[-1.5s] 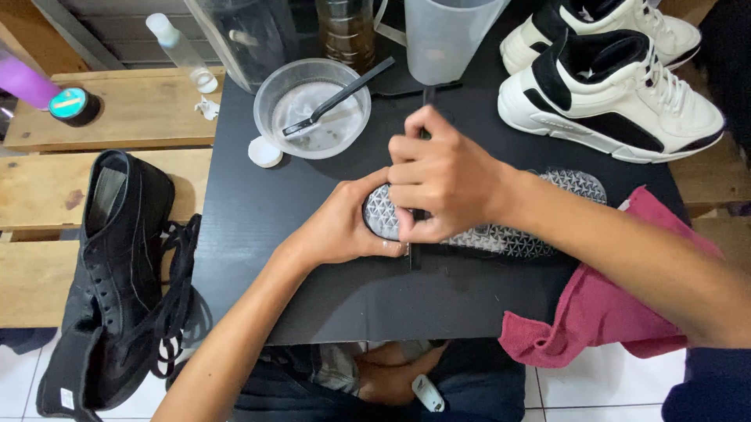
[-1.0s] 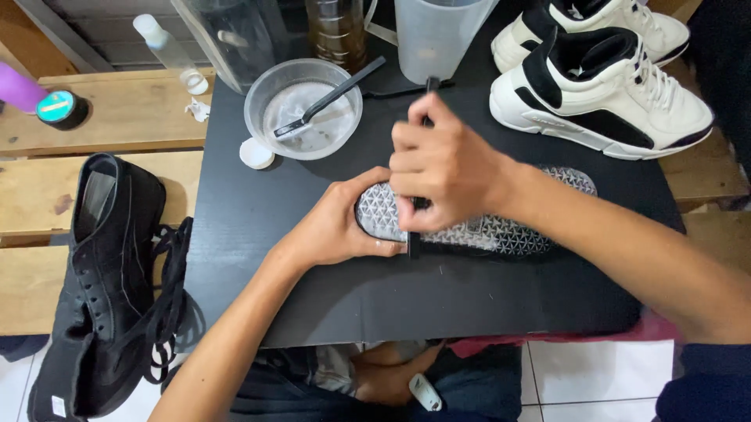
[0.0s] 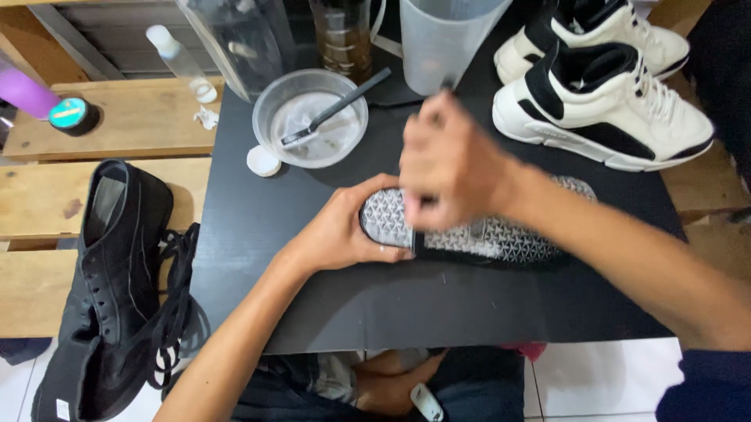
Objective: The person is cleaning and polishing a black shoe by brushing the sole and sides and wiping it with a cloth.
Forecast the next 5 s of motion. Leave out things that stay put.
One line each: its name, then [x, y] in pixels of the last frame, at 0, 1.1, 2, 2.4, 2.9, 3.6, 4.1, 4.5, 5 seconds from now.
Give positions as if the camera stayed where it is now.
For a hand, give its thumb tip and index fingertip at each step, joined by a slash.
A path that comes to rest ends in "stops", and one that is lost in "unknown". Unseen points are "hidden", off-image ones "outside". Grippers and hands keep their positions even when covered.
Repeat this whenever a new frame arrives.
black scrubbing brush: [429, 170] [435, 162] [447, 158] [451, 155] [453, 155] [448, 183] [448, 180] [469, 134] [467, 145]
right hand: [403, 185]/[426, 187] [408, 172]/[431, 175] [419, 164]/[445, 176] [433, 156]/[447, 160] [435, 156]/[447, 164] [427, 190]/[442, 196] [425, 187]/[441, 193] [445, 137]/[467, 145] [435, 146]/[457, 152]

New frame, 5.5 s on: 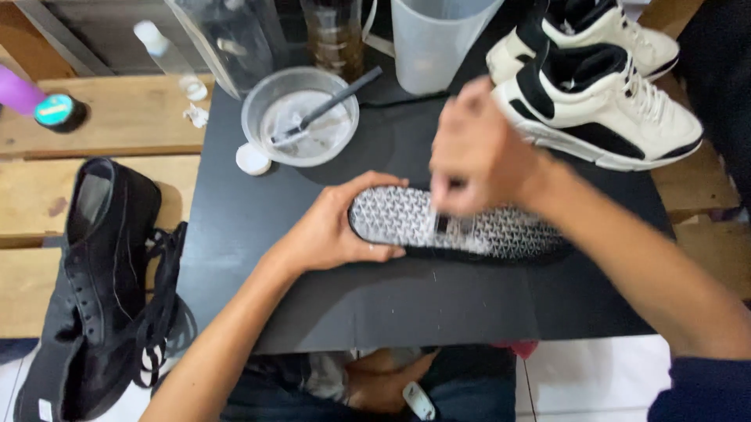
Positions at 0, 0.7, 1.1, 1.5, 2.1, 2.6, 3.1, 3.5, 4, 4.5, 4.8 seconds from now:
black shoe with patterned sole: [462, 223] [455, 229] [449, 227] [450, 228] [448, 232] [453, 234] stops
black scrubbing brush: [460, 159] [438, 187] [448, 153] [452, 161] [447, 191] [448, 198] [452, 201] [475, 159] [476, 172] [479, 182] [497, 163]
left hand: [397, 259]/[402, 187] [376, 265]/[391, 192] [374, 260]/[388, 191] [378, 264]/[387, 191] stops
right hand: [432, 164]/[456, 171] [417, 195]/[430, 202] [424, 157]/[438, 163] [416, 177]/[440, 179] [422, 199]/[445, 202] [421, 213]/[441, 217] [425, 212]/[450, 215] [448, 158]/[471, 166] [453, 182]/[465, 186] [447, 189]/[473, 191] [470, 162]/[489, 169]

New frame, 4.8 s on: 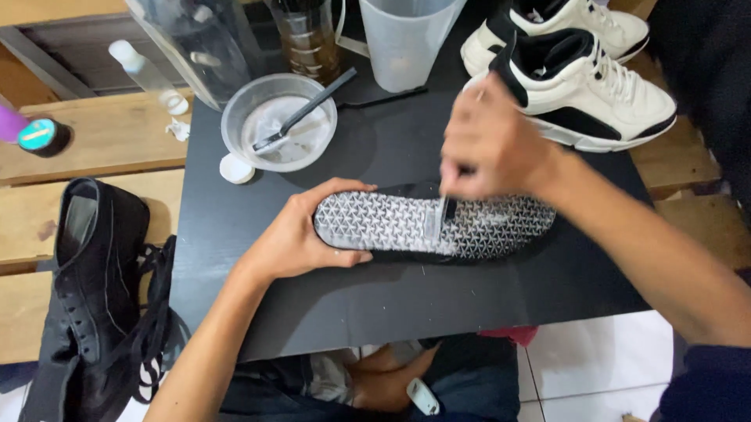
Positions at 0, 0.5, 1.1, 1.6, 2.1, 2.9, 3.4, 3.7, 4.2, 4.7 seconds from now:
black shoe with patterned sole: [434, 225] [434, 224] [432, 220] [418, 201] [410, 193] [430, 193] [364, 224] [375, 230] [376, 243] [375, 244]
black scrubbing brush: [469, 152] [473, 164] [520, 164] [521, 182] [539, 140] [500, 154] [440, 184] [489, 194] [478, 192] [462, 201]
left hand: [366, 263]/[370, 190] [366, 264]/[372, 192] [360, 263]/[368, 192] [407, 298]/[395, 256] [435, 343]/[444, 322] [455, 336]/[464, 352] [374, 318]/[265, 148] [359, 306]/[274, 172] [368, 313]/[283, 193] [366, 314]/[283, 197]
right hand: [443, 153]/[462, 159] [448, 164]/[470, 168] [506, 148]/[505, 170] [515, 175]/[503, 178] [487, 200]/[512, 148] [478, 170]/[462, 146] [402, 278]/[425, 163] [473, 161]/[484, 185] [448, 194]/[473, 198] [430, 218]/[450, 214]

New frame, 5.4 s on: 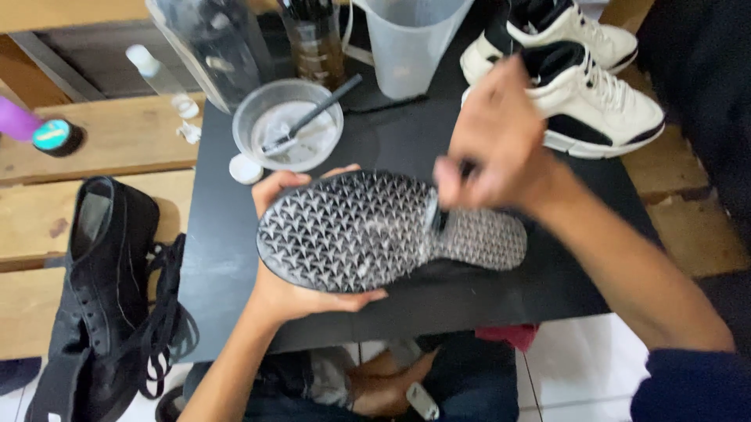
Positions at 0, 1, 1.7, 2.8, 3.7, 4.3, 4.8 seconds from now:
black shoe with patterned sole: [385, 231] [384, 234] [380, 232] [378, 240] [384, 249] [382, 246] [374, 240]
black scrubbing brush: [474, 152] [474, 153] [452, 206] [447, 197] [473, 155] [472, 130] [462, 191]
left hand: [376, 297]/[315, 169] [373, 301]/[300, 187] [375, 298]/[299, 185] [380, 305]/[304, 198] [379, 314]/[305, 212] [381, 310]/[304, 211] [381, 307]/[298, 207]
right hand: [444, 163]/[466, 163] [452, 163]/[463, 161] [425, 220]/[444, 216] [421, 211]/[445, 209] [443, 168]/[462, 172] [443, 139]/[461, 138] [436, 197]/[458, 203]

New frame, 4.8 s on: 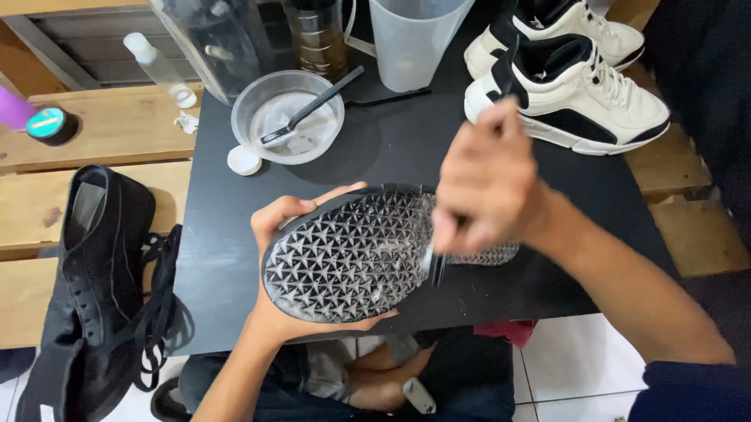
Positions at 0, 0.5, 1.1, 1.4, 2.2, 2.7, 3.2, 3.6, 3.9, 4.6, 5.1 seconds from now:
black shoe with patterned sole: [380, 246] [378, 242] [380, 238] [384, 242] [382, 243] [373, 231] [382, 230] [395, 244] [396, 247] [392, 267] [398, 257]
black scrubbing brush: [469, 197] [462, 208] [474, 177] [476, 166] [460, 182] [446, 197] [458, 187] [472, 172] [483, 150] [460, 231] [469, 201]
left hand: [386, 314]/[303, 212] [385, 309]/[304, 206] [384, 302]/[299, 203] [386, 308]/[303, 206] [381, 308]/[303, 201] [385, 290]/[302, 183] [390, 293]/[308, 182] [397, 306]/[329, 187] [399, 308]/[312, 201] [405, 325]/[324, 218] [399, 328]/[314, 209]
right hand: [443, 203]/[466, 210] [434, 222]/[453, 228] [453, 180]/[470, 184] [455, 173]/[471, 174] [436, 191]/[454, 188] [418, 210]/[437, 212] [437, 192]/[449, 189] [449, 176]/[471, 174] [451, 161]/[470, 158] [436, 240]/[458, 242] [449, 213]/[466, 207]

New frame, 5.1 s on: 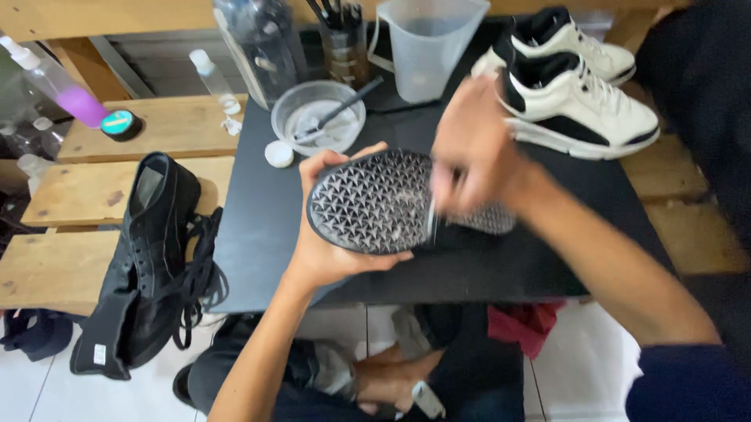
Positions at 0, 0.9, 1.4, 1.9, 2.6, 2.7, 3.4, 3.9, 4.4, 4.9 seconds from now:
black shoe with patterned sole: [401, 200] [403, 167] [408, 170] [410, 167] [399, 204] [387, 196] [390, 195] [405, 189] [407, 199] [406, 201]
black scrubbing brush: [460, 164] [459, 125] [456, 144] [469, 110] [372, 97] [362, 105] [393, 71] [460, 114] [456, 110] [455, 134]
left hand: [401, 263]/[338, 158] [393, 224]/[347, 124] [404, 226]/[354, 126] [396, 221]/[351, 122] [408, 257]/[325, 194] [398, 247]/[313, 189] [398, 254]/[329, 168] [403, 250]/[352, 152] [398, 259]/[349, 166] [395, 265]/[347, 168]
right hand: [444, 175]/[457, 168] [440, 135]/[456, 132] [437, 159]/[455, 157] [451, 119]/[469, 119] [368, 103]/[383, 93] [356, 110]/[367, 100] [368, 72]/[370, 62] [431, 114]/[459, 125] [428, 116]/[451, 118] [432, 139]/[456, 141]

